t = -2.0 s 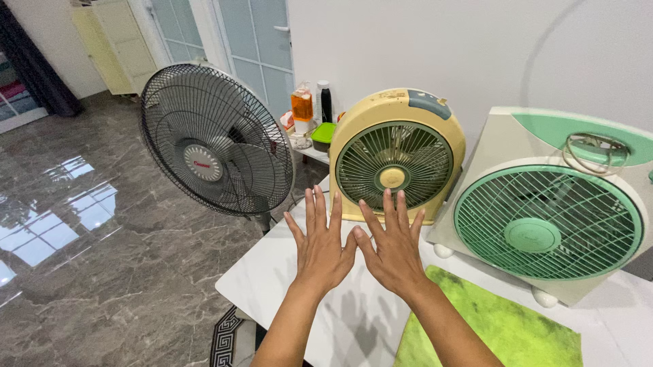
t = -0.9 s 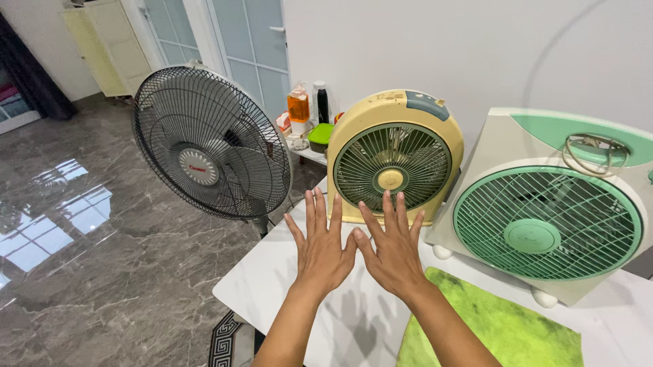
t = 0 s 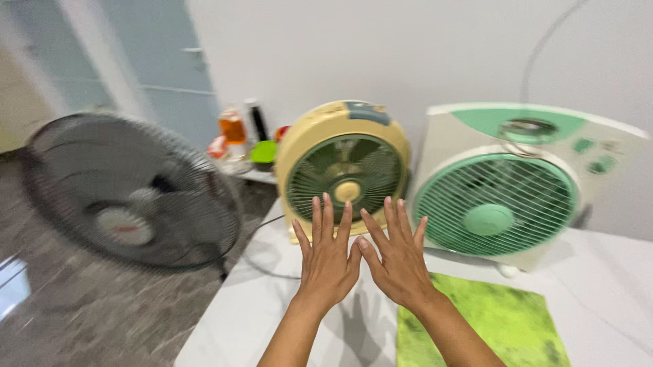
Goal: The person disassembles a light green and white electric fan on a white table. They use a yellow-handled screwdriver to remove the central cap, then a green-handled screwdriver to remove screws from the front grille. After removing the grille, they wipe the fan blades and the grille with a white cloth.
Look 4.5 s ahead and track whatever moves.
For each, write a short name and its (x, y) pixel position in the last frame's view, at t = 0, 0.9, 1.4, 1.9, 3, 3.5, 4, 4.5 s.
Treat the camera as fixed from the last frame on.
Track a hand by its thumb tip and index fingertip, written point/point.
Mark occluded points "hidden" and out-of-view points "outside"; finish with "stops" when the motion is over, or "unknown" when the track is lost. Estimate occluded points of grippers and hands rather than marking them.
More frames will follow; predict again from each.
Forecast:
yellow-handled screwdriver: hidden hidden hidden outside outside (544, 246) (534, 241) (613, 204)
left hand: (358, 242)/(346, 203) (513, 192)/(518, 140) (464, 189)/(440, 150) (575, 319)/(575, 280) (602, 341)/(600, 307) (484, 234)/(481, 205) (480, 192)/(471, 165) (424, 175)/(388, 173)
right hand: (361, 242)/(363, 212) (584, 196)/(591, 174) (572, 198)/(579, 185) (602, 299)/(604, 285) outside (519, 260)/(523, 249) (515, 256)/(518, 250) (586, 205)/(587, 206)

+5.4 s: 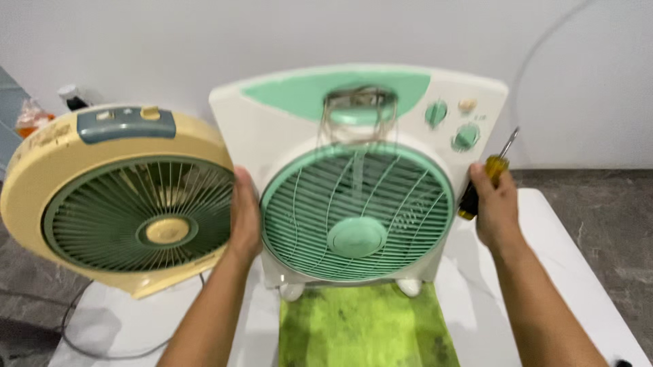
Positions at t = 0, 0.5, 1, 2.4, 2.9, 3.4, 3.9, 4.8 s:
light green and white box fan: (357, 192) (382, 295) (389, 355) (395, 366) stops
yellow-handled screwdriver: (492, 171) (504, 229) (495, 288) (448, 336) (441, 342) (426, 349) (432, 333) (439, 329)
round light green fan cap: (356, 236) (383, 301) (387, 350) (401, 353) stops
left hand: (237, 172)/(239, 170) (263, 231)/(271, 247) (276, 291)/(277, 314) outside/(397, 322) outside/(397, 321) outside/(397, 324) stops
right hand: (476, 171)/(474, 169) (482, 213)/(486, 229) (472, 272)/(479, 290) (448, 336)/(452, 312) (447, 337)/(443, 318) (427, 337)/(426, 314) (416, 317)/(421, 305) (421, 306)/(427, 302)

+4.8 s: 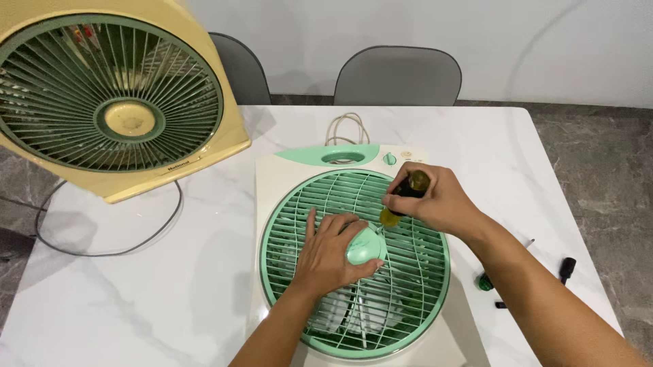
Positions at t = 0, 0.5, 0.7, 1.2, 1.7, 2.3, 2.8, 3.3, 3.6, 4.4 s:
yellow-handled screwdriver: (397, 207) (405, 214) (408, 211) (403, 214) (400, 221) (394, 213) (414, 209) (413, 210) (417, 213) (414, 216)
left hand: (379, 267)/(365, 227) (379, 265)/(364, 227) (379, 263)/(368, 227) (377, 264)/(370, 229) (380, 265)/(370, 230) (381, 264)/(369, 228) (379, 264)/(370, 228) (375, 254)/(370, 229) stops
right hand: (385, 202)/(391, 199) (397, 211)/(403, 204) (405, 201)/(411, 199) (397, 214)/(404, 209) (388, 228)/(396, 218) (383, 208)/(392, 206) (415, 188)/(424, 197) (417, 189)/(425, 199) (417, 192)/(424, 200) (418, 196)/(426, 204)

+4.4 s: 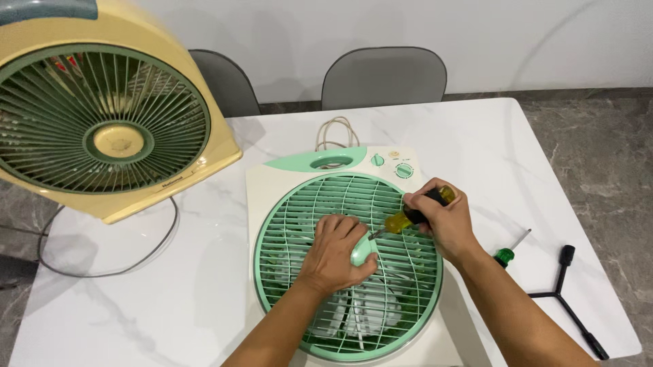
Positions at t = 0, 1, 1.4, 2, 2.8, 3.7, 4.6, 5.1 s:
yellow-handled screwdriver: (407, 217) (393, 209) (389, 208) (396, 203) (397, 220) (409, 223) (417, 227) (415, 227)
left hand: (372, 257)/(365, 232) (379, 260)/(346, 220) (377, 258)/(359, 223) (376, 261)/(357, 227) (374, 258)/(366, 230) stops
right hand: (409, 197)/(418, 204) (388, 206)/(399, 198) (380, 209)/(389, 200) (392, 181)/(404, 187) (386, 213)/(402, 215) (409, 204)/(422, 211) (423, 205)/(435, 216) (421, 205)/(434, 216)

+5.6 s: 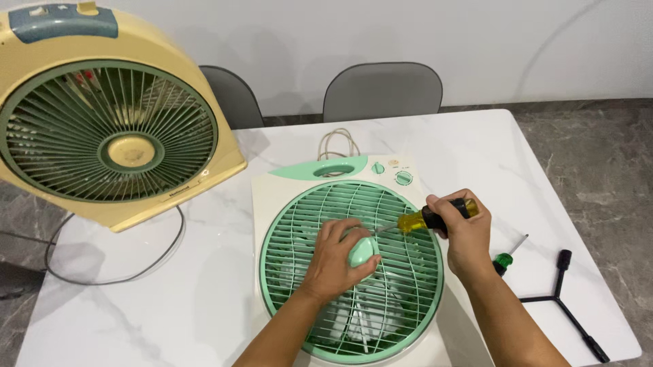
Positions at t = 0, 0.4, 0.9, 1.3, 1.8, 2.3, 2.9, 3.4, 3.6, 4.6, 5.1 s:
yellow-handled screwdriver: (421, 220) (416, 207) (449, 184) (547, 186) (519, 188) (513, 194) (513, 188) stops
round light green fan cap: (360, 250) (334, 221) (385, 193) (488, 196) (479, 206) (487, 205) (489, 197) stops
green-handled screwdriver: (503, 262) (503, 262) (503, 262) (503, 262) (503, 262) (503, 262) (549, 248) (529, 182) (501, 168) (384, 214) (368, 235)
left hand: (377, 261)/(368, 236) (323, 201)/(333, 196) (371, 178)/(384, 163) (482, 187)/(486, 178) (472, 202)/(462, 196) (473, 205)/(466, 197) (495, 211)/(497, 208) (428, 201)/(433, 193) (376, 225)/(379, 219) (370, 261)/(360, 243) (368, 263)/(359, 244)
right hand: (431, 198)/(441, 207) (437, 171)/(438, 184) (475, 181)/(456, 189) (563, 182)/(541, 182) (519, 197)/(519, 188) (510, 202)/(516, 192) (529, 267)/(505, 260) (497, 206)/(486, 183) (460, 178)/(459, 154) (393, 206)/(399, 176) (383, 227)/(372, 183)

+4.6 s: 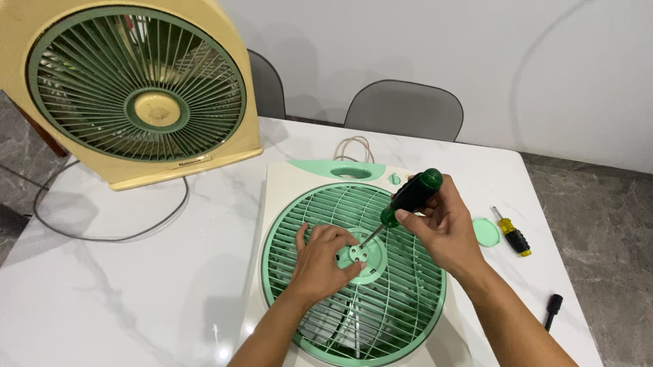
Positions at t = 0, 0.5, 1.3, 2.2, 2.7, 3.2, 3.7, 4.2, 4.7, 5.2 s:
green-handled screwdriver: (401, 205) (386, 215) (381, 220) (384, 226) (384, 219) stops
right hand: (400, 212)/(411, 183) (388, 229)/(386, 182) (383, 227)/(378, 195) (389, 228)/(374, 213) (404, 222)/(377, 201) (392, 229)/(370, 192) (391, 221)/(377, 188) (386, 221)/(373, 188) (397, 222)/(375, 192) (399, 224)/(379, 190)

